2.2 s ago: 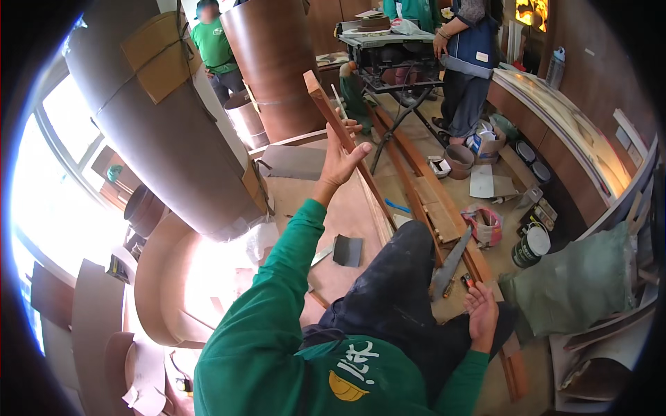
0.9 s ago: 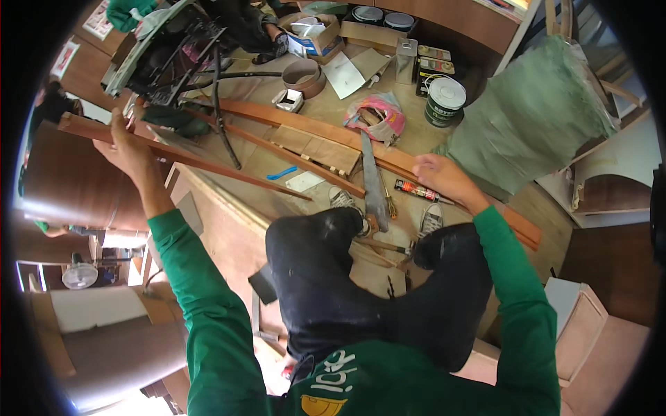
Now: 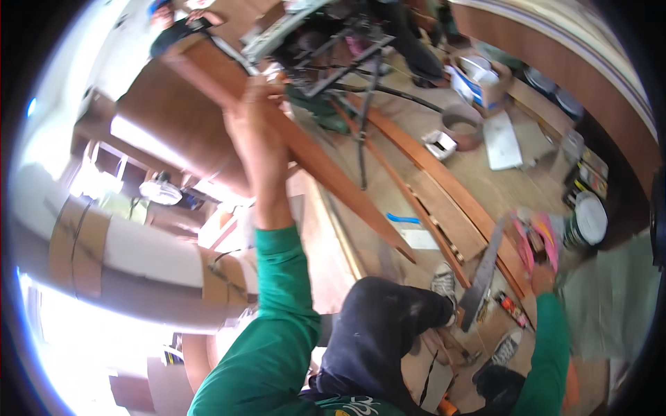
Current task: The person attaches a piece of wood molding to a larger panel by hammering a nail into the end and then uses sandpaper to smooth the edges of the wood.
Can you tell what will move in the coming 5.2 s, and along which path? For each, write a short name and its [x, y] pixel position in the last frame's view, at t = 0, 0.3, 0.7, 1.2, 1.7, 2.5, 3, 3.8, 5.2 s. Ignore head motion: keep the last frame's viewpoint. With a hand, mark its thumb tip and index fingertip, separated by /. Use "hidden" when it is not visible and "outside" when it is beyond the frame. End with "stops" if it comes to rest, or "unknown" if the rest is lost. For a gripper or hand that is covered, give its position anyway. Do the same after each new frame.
long reddish-brown wooden plank: [307, 154] [282, 164] [290, 161] [268, 182] [273, 190] [300, 224] [357, 212] [305, 216] [307, 204]
flat cardboard box with cartoon sticker: hidden hidden hidden hidden hidden hidden outside outside [359, 352]
left hand: [259, 80]/[271, 80] [246, 109]/[254, 106] [270, 107]/[251, 89] [258, 132]/[221, 110] [266, 143]/[228, 115] [195, 346]/[193, 314] outside [245, 413]/[246, 407] [338, 331]/[350, 301]
right hand: [537, 271]/[537, 272] [535, 285]/[536, 277] [529, 273]/[534, 256] [541, 305]/[559, 288] [537, 314]/[559, 296] [299, 253]/[317, 231] [349, 216]/[370, 195] [317, 252]/[321, 234] [305, 227]/[328, 209]

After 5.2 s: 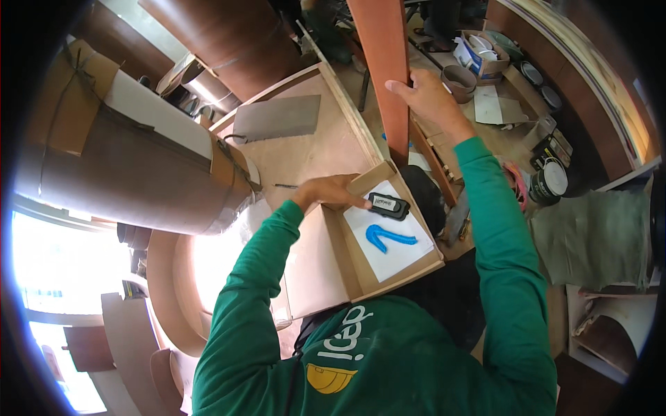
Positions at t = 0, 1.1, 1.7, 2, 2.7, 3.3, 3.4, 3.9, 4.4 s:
long reddish-brown wooden plank: [389, 71] [365, 62] [389, 54] [400, 52] [392, 57] [399, 56] [397, 54] [419, 56] [430, 62]
flat cardboard box with cartoon sticker: [383, 234] [374, 203] [382, 195] [399, 209] [403, 219] [408, 227] [404, 227] stops
left hand: [369, 207]/[369, 187] [345, 133]/[344, 115] [375, 159]/[381, 164] [378, 168]/[382, 171] [381, 174]/[388, 169] [371, 203]/[377, 191] [368, 204]/[374, 192] [361, 202]/[354, 174] [378, 140]/[359, 104]
right hand: [389, 84]/[398, 83] [378, 101]/[383, 92] [396, 95]/[400, 90] [405, 94]/[407, 88] [399, 92]/[399, 87] [404, 81]/[406, 77] [402, 79]/[404, 76] [421, 80]/[417, 73] [429, 83]/[427, 73]

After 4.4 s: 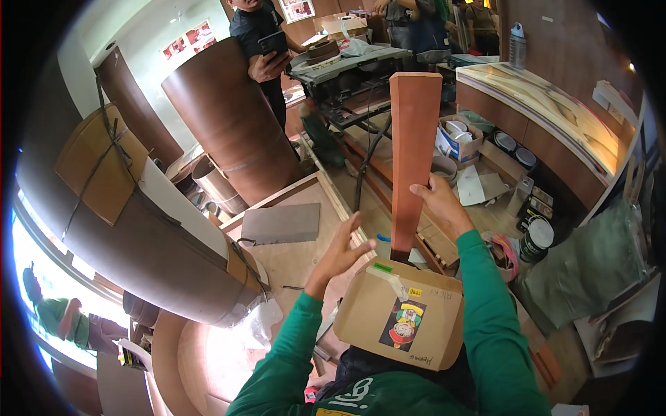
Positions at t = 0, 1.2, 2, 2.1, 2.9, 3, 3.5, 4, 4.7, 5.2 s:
long reddish-brown wooden plank: [411, 166] [430, 166] [417, 196] [421, 195] [421, 197] [422, 192] [404, 176] [401, 167] [393, 160] [404, 154]
flat cardboard box with cartoon sticker: [402, 314] [411, 316] outside outside outside outside hidden hidden hidden hidden
left hand: [374, 244]/[356, 213] [377, 312]/[362, 283] outside outside outside outside [351, 242]/[326, 211] [396, 168]/[395, 169] [377, 151]/[383, 162] [398, 144]/[396, 147]
right hand: [412, 186]/[410, 177] [426, 192]/[425, 184] [429, 176]/[430, 167] [432, 177]/[433, 168] [429, 185]/[430, 178] [430, 186]/[430, 179] [407, 203]/[406, 191] [449, 250]/[456, 237] [485, 321]/[494, 306] [484, 318]/[493, 302]

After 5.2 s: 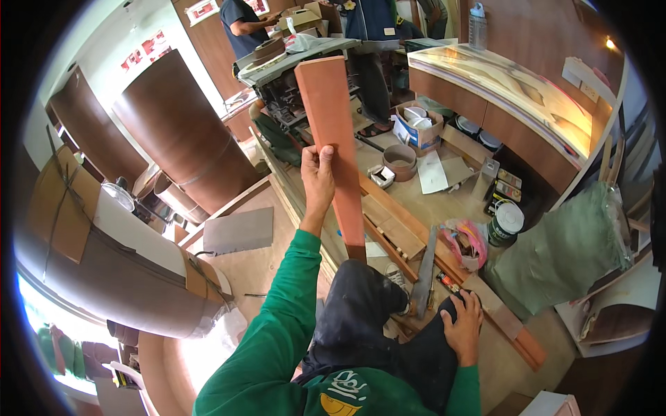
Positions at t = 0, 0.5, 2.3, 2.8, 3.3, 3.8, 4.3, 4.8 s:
long reddish-brown wooden plank: [337, 156] [355, 162] [349, 169] [327, 172] [334, 166] [334, 159] [317, 164] [311, 155]
left hand: [329, 147]/[330, 149] [350, 152]/[333, 140] [341, 125]/[303, 84] [323, 134]/[281, 97] [318, 125]/[284, 80] [311, 112]/[277, 82] [312, 154]/[313, 154] [311, 172]/[318, 174]

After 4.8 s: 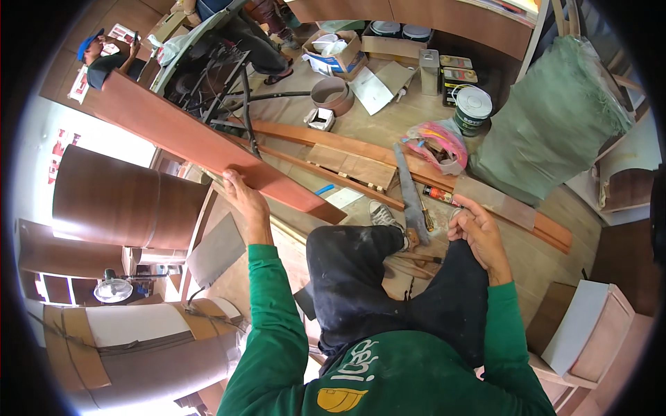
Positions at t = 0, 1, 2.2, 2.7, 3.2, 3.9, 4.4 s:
long reddish-brown wooden plank: [216, 154] [332, 180] [262, 201] [262, 221] [268, 237] [280, 219] [287, 182]
small worn wooden block: hidden hidden hidden [433, 144] [441, 163] stops
left hand: [224, 171]/[236, 166] [303, 169]/[299, 174] [203, 176]/[210, 185] [209, 210]/[214, 218] [220, 238]/[235, 235] [215, 216]/[231, 212] [247, 154]/[251, 159]
right hand: [461, 216]/[454, 198] [535, 245]/[529, 224] [442, 153]/[443, 142] [433, 151]/[443, 148] [451, 177]/[457, 174] [442, 149]/[436, 143] [451, 156]/[455, 157]

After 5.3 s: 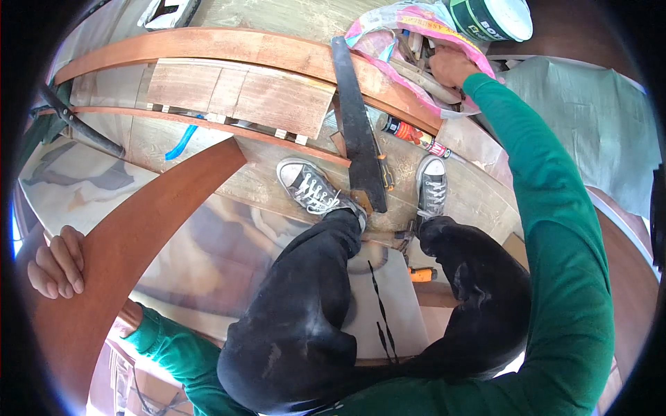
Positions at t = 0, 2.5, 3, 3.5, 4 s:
long reddish-brown wooden plank: [125, 237] [108, 279] [118, 257] [134, 248] [130, 240]

